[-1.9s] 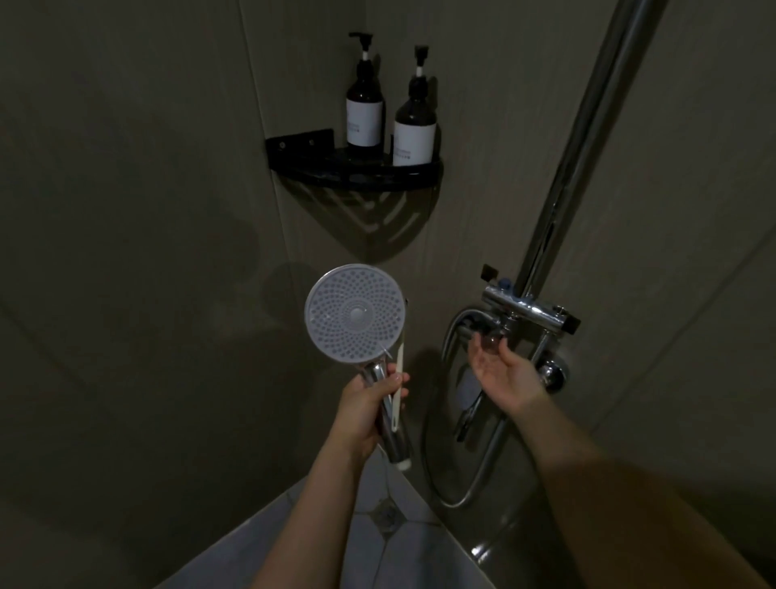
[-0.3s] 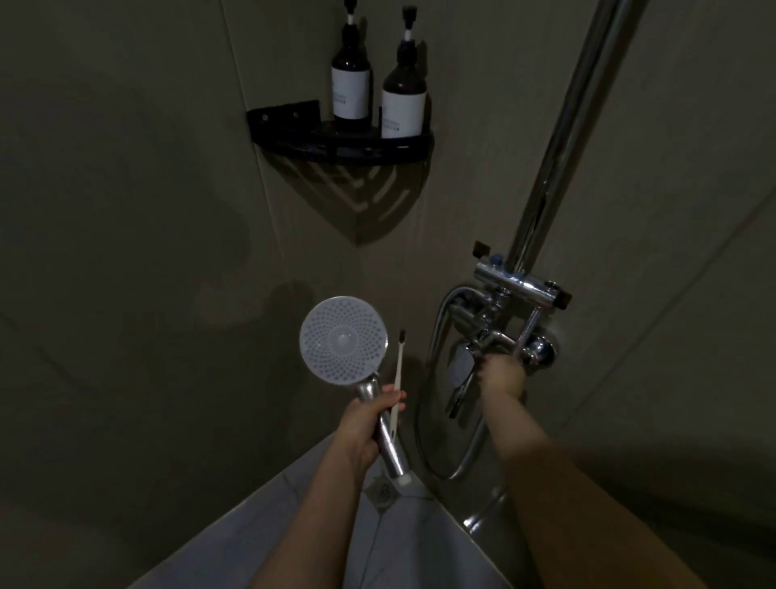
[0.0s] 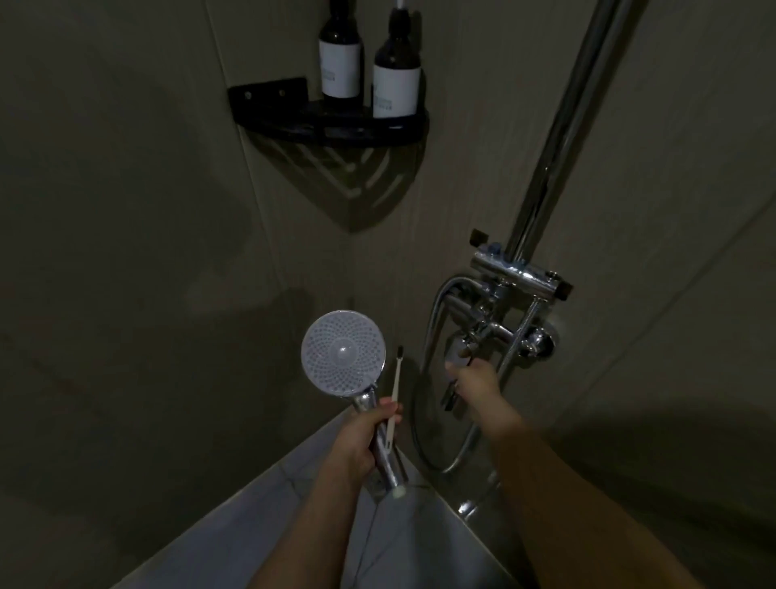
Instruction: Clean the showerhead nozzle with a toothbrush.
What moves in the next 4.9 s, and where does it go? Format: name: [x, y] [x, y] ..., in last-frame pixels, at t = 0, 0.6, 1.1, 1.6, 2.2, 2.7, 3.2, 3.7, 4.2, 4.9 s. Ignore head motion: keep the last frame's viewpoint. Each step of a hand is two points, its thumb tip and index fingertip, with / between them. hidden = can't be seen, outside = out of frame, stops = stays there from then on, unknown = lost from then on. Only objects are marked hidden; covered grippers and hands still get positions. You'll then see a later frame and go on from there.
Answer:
chrome handheld showerhead: [352, 372] [367, 377] [365, 375] [366, 374] [374, 377] [365, 379] [368, 379] [350, 374] [333, 368] [304, 365]
white toothbrush: [395, 393] [450, 364] [455, 358] [456, 357] [457, 360] [457, 359] [456, 359] [456, 356] [456, 353] [466, 338]
left hand: [398, 409]/[394, 402] [411, 412]/[407, 410] [404, 415]/[396, 409] [405, 414]/[399, 409] [410, 419]/[404, 414] [404, 420]/[396, 414] [406, 421]/[398, 414] [389, 414]/[380, 407] [376, 412]/[367, 405] [353, 411]/[342, 405]
right hand: [448, 366]/[449, 369] [440, 368]/[447, 377] [439, 361]/[439, 365] [440, 363]/[441, 367] [440, 363]/[440, 363] [442, 363]/[442, 366] [441, 362]/[442, 365] [442, 362]/[444, 363] [442, 362]/[454, 377] [461, 346]/[468, 367]

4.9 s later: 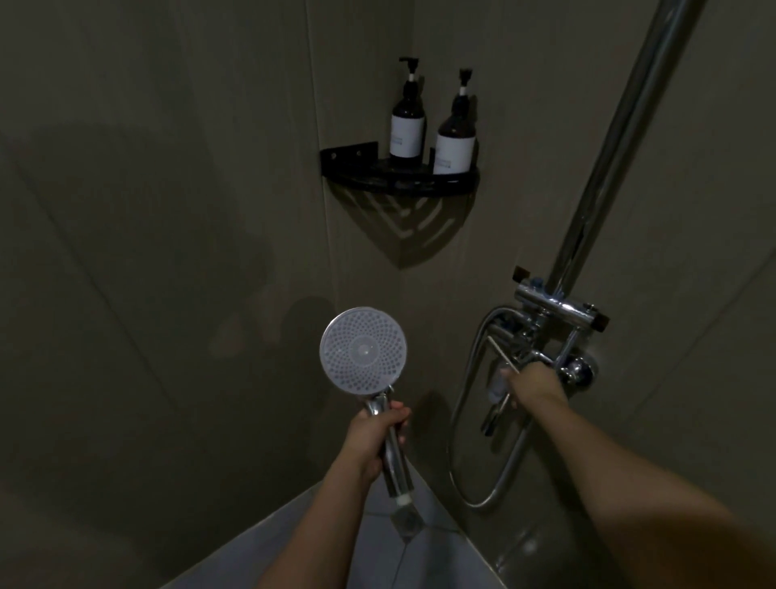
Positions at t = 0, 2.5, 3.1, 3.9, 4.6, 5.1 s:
chrome handheld showerhead: [370, 372] [375, 376] [412, 375] [402, 376] [414, 365] [408, 374]
white toothbrush: [509, 362] [540, 323] [559, 333] [542, 338] [534, 322] [514, 331]
left hand: [409, 416]/[401, 408] [413, 423]/[404, 414] [449, 425]/[441, 415] [437, 425]/[430, 416] [448, 414]/[440, 405] [438, 424]/[431, 417]
right hand: [504, 369]/[510, 389] [511, 331]/[516, 343] [520, 329]/[518, 329] [515, 323]/[511, 340] [513, 329]/[506, 334] [507, 329]/[526, 349]

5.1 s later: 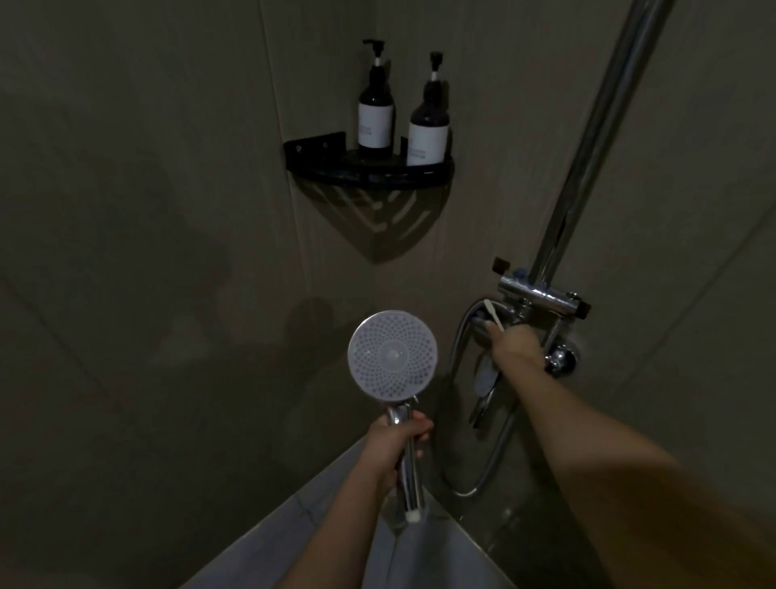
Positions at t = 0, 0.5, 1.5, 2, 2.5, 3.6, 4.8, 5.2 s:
chrome handheld showerhead: [396, 378] [401, 406] [393, 415] [392, 425] [392, 411] [348, 406] [284, 364] [267, 361]
white toothbrush: [498, 323] [503, 369] [514, 394] [496, 453] [485, 448] [482, 373] [293, 339] [331, 316]
chrome faucet lever: [485, 376] [489, 379] [505, 382] [486, 372] [486, 372] [495, 372] [460, 382] [460, 382]
left hand: [431, 428]/[424, 421] [439, 444]/[434, 448] [429, 455]/[426, 458] [424, 470]/[420, 471] [426, 452]/[421, 453] [387, 445]/[376, 455] [298, 415]/[276, 421] [280, 414]/[253, 420]
right hand: [491, 323]/[510, 340] [482, 375]/[490, 382] [496, 392]/[500, 409] [506, 467]/[508, 468] [494, 443]/[496, 446] [481, 391]/[481, 395] [304, 352]/[309, 364] [327, 342]/[333, 352]

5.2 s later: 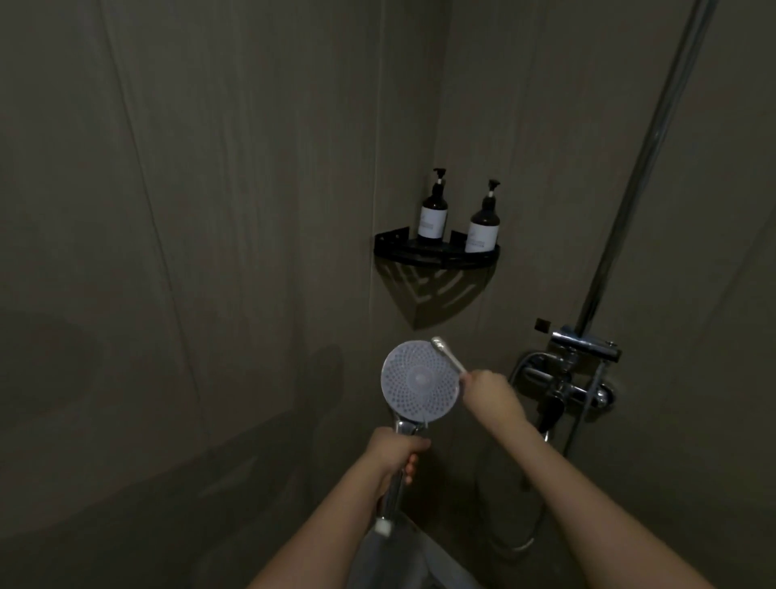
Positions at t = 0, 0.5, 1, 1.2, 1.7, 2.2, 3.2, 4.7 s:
chrome handheld showerhead: [416, 401] [419, 408] [418, 409] [420, 410] [419, 411] [415, 401] [417, 413] [418, 419]
white toothbrush: [456, 363] [411, 393] [432, 394] [431, 396] [474, 365] [450, 397] [461, 399] [461, 422]
left hand: [429, 445]/[417, 448] [431, 454]/[422, 457] [431, 455]/[422, 459] [434, 457]/[423, 459] [432, 457]/[421, 459] [430, 449]/[417, 450] [428, 460]/[418, 462] [424, 465]/[416, 468]
right hand: [458, 383]/[458, 392] [429, 402]/[432, 404] [446, 401]/[450, 416] [442, 401]/[449, 415] [474, 388]/[474, 398] [463, 402]/[465, 415] [469, 415]/[475, 427] [470, 429]/[477, 429]

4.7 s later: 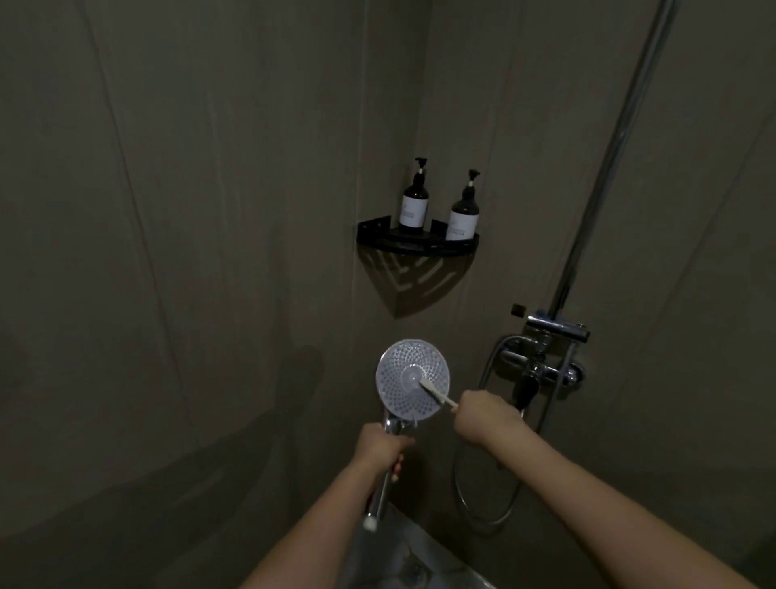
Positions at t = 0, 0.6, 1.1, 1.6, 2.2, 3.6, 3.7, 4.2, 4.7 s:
chrome handheld showerhead: [406, 400] [397, 385] [407, 383] [424, 371] [410, 376] [411, 367] [412, 369] [414, 371] [427, 378]
white toothbrush: [446, 401] [462, 344] [431, 392] [409, 377] [442, 374] [456, 360] [468, 343] [487, 366] [468, 382]
left hand: [413, 442]/[405, 446] [418, 430]/[408, 432] [422, 429]/[413, 432] [419, 427]/[422, 432] [423, 419]/[414, 422] [427, 412]/[417, 413] [428, 414]/[419, 414] [431, 415]/[421, 415] [439, 425]/[430, 424]
right hand: [456, 406]/[461, 407] [466, 354]/[471, 367] [441, 393]/[448, 409] [416, 382]/[421, 398] [449, 381]/[455, 393] [463, 361]/[468, 382] [471, 352]/[474, 372] [489, 377]/[491, 392] [478, 382]/[486, 399]

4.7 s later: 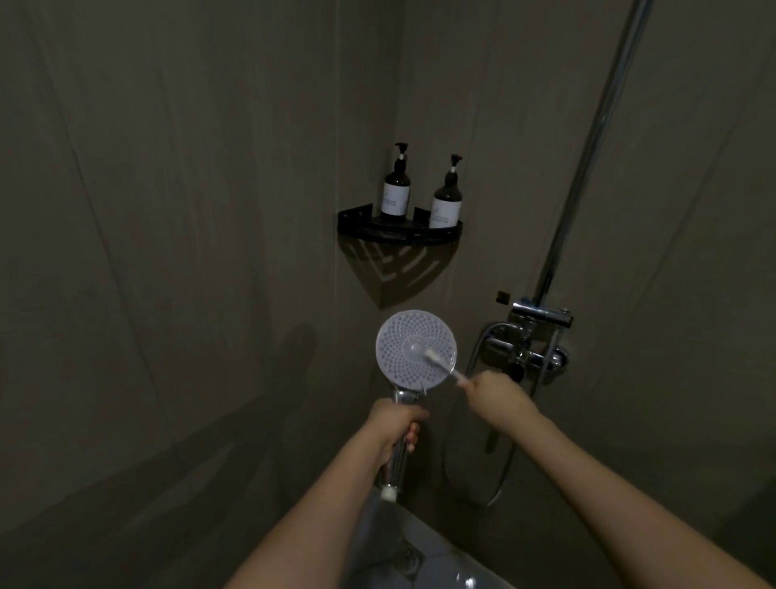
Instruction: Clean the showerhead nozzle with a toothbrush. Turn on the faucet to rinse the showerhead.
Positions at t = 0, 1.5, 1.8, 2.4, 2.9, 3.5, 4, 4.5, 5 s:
chrome handheld showerhead: [412, 370] [422, 280] [415, 273] [389, 277] [370, 288] [340, 293] [359, 292] [370, 282] [345, 298]
white toothbrush: [455, 373] [465, 328] [457, 400] [462, 389] [452, 386] [403, 386] [422, 332] [423, 215] [388, 224]
left hand: [426, 417]/[417, 417] [395, 288]/[439, 318] [386, 280]/[429, 315] [362, 289]/[406, 318] [346, 300]/[389, 324] [317, 305]/[360, 326] [336, 301]/[374, 329] [349, 292]/[385, 316] [324, 311]/[363, 330]
right hand: [464, 372]/[472, 389] [466, 333]/[486, 358] [461, 395]/[484, 403] [468, 382]/[479, 381] [456, 382]/[472, 384] [410, 381]/[423, 383] [432, 336]/[440, 355] [434, 222]/[433, 222] [399, 224]/[402, 224]

